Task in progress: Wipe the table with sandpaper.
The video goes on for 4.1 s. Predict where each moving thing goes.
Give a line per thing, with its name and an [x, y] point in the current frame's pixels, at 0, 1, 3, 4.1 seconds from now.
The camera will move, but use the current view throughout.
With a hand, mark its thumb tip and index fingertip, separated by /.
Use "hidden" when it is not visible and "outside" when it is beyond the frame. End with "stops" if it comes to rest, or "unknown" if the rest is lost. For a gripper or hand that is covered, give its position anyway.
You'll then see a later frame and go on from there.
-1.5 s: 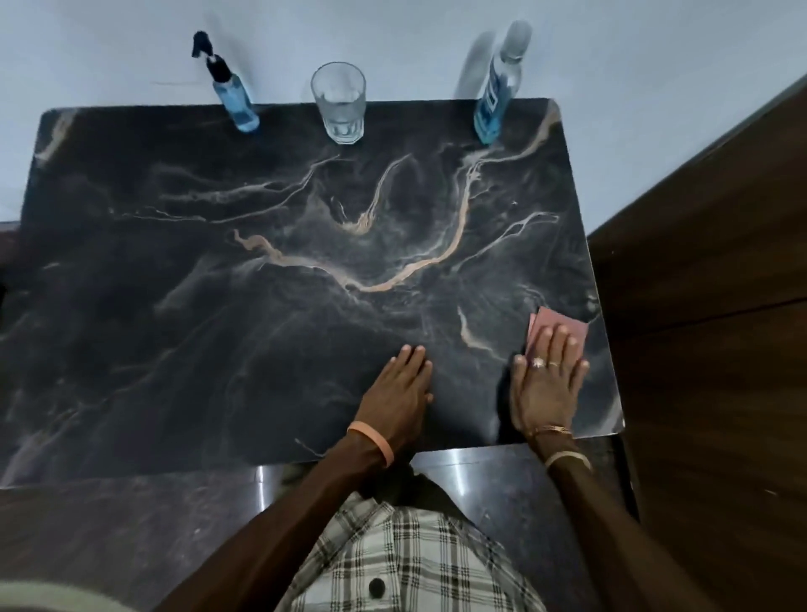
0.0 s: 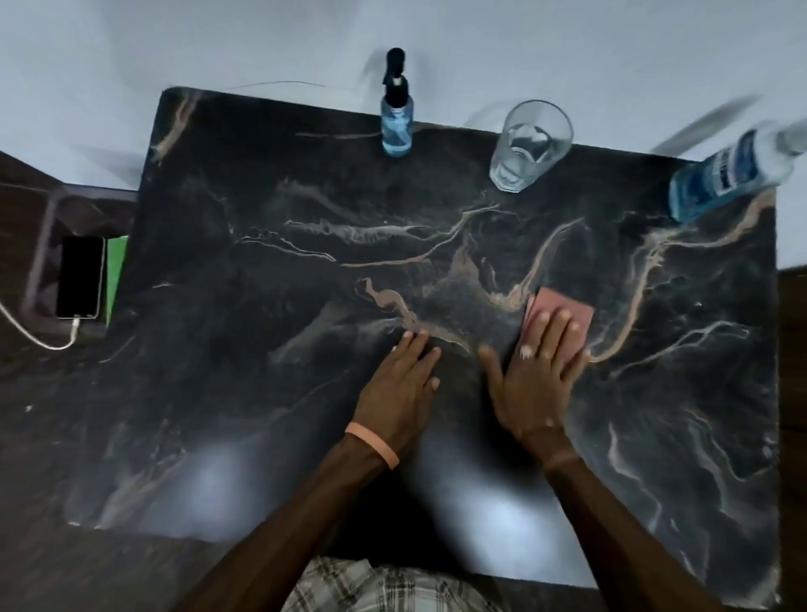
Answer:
folded reddish sandpaper: [556, 321] [318, 291] [633, 538] [787, 535]
left hand: [433, 373]/[433, 340] [248, 328]/[257, 312] [592, 568]/[595, 509] [749, 503]/[774, 482]
right hand: [482, 343]/[543, 317] [326, 337]/[312, 293] [693, 548]/[660, 526] outside

